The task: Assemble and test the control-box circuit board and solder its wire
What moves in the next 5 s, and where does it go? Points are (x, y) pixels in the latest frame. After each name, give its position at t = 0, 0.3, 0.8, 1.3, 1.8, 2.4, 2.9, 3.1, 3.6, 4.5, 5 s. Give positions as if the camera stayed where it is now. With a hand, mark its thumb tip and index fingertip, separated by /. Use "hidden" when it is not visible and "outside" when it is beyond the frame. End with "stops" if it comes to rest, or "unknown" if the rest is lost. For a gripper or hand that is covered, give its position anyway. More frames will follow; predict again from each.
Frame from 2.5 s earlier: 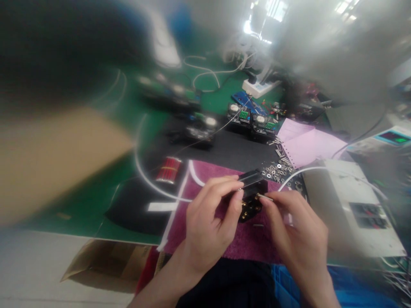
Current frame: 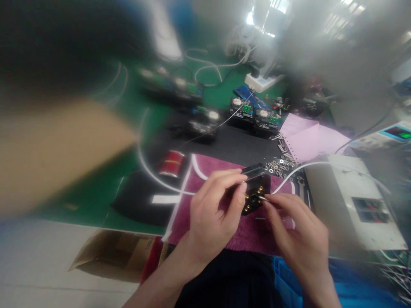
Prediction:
small silver metal sleeve: (263, 198) (265, 195) (265, 189) (263, 190) (263, 190) (262, 190) (262, 189) (262, 190) hidden hidden (264, 191)
right hand: (269, 208)/(266, 200) (274, 207)/(270, 199) (274, 201)/(270, 192) (269, 204)/(267, 194) (267, 200)/(268, 194) (265, 200)/(266, 194) (266, 199)/(266, 193) (266, 199)/(266, 192) (263, 195)/(270, 204) (259, 191)/(270, 204) (262, 197)/(266, 194)

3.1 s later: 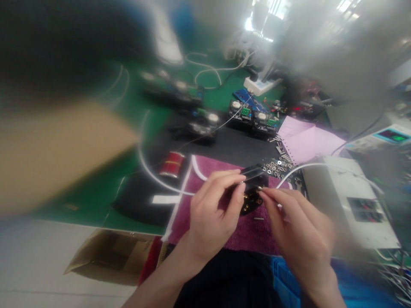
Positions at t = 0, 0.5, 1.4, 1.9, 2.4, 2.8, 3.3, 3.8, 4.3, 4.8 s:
right hand: (264, 199)/(263, 192) (261, 195)/(267, 204) (257, 191)/(268, 204) (260, 196)/(264, 194) (260, 197)/(264, 193) (259, 196)/(264, 197) (259, 196)/(263, 198) (257, 196)/(264, 198) (258, 197)/(264, 193) (260, 198)/(266, 200)

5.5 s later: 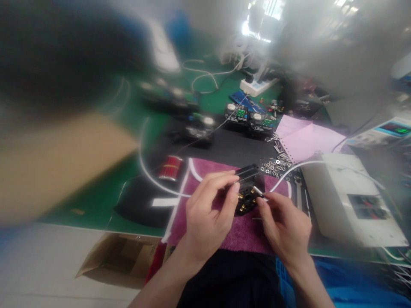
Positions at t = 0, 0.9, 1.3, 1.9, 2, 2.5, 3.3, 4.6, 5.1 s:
small silver metal sleeve: (264, 200) hidden hidden hidden hidden hidden hidden (245, 208) (256, 205)
left hand: (234, 188)/(238, 180) (234, 189)/(238, 181) (234, 188)/(238, 182) (234, 190)/(239, 182) (234, 189)/(239, 182) (234, 190)/(238, 182) (228, 186)/(231, 178) (239, 214)/(235, 201) (254, 233)/(269, 222)
right hand: (261, 201)/(265, 197) (259, 202)/(261, 199) (259, 202)/(260, 202) (259, 202)/(260, 202) (259, 202)/(260, 203) (258, 202)/(259, 203) (257, 203)/(258, 204) (269, 220)/(268, 214) (264, 225)/(263, 221)

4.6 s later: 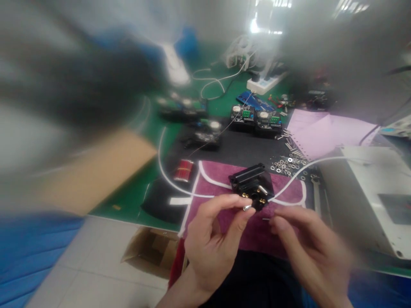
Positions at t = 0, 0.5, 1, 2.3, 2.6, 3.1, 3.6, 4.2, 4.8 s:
small silver metal sleeve: (247, 207) (261, 204) (272, 202) (264, 202) (260, 201) (266, 199) (268, 202) (270, 201) (270, 199)
left hand: (243, 213)/(236, 200) (259, 232)/(271, 222) (224, 193)/(215, 180) (228, 196)/(228, 188) (246, 209)/(252, 205) (255, 205)/(265, 197) (252, 203)/(267, 198) (258, 203)/(268, 200) (260, 201)/(270, 199)
right hand: (275, 220)/(274, 214) (270, 225)/(269, 221) (275, 212)/(272, 203) (266, 211)/(266, 210) (265, 208)/(268, 217) (266, 206)/(271, 220) (266, 211)/(266, 214) (272, 212)/(270, 213) (269, 206)/(266, 212)

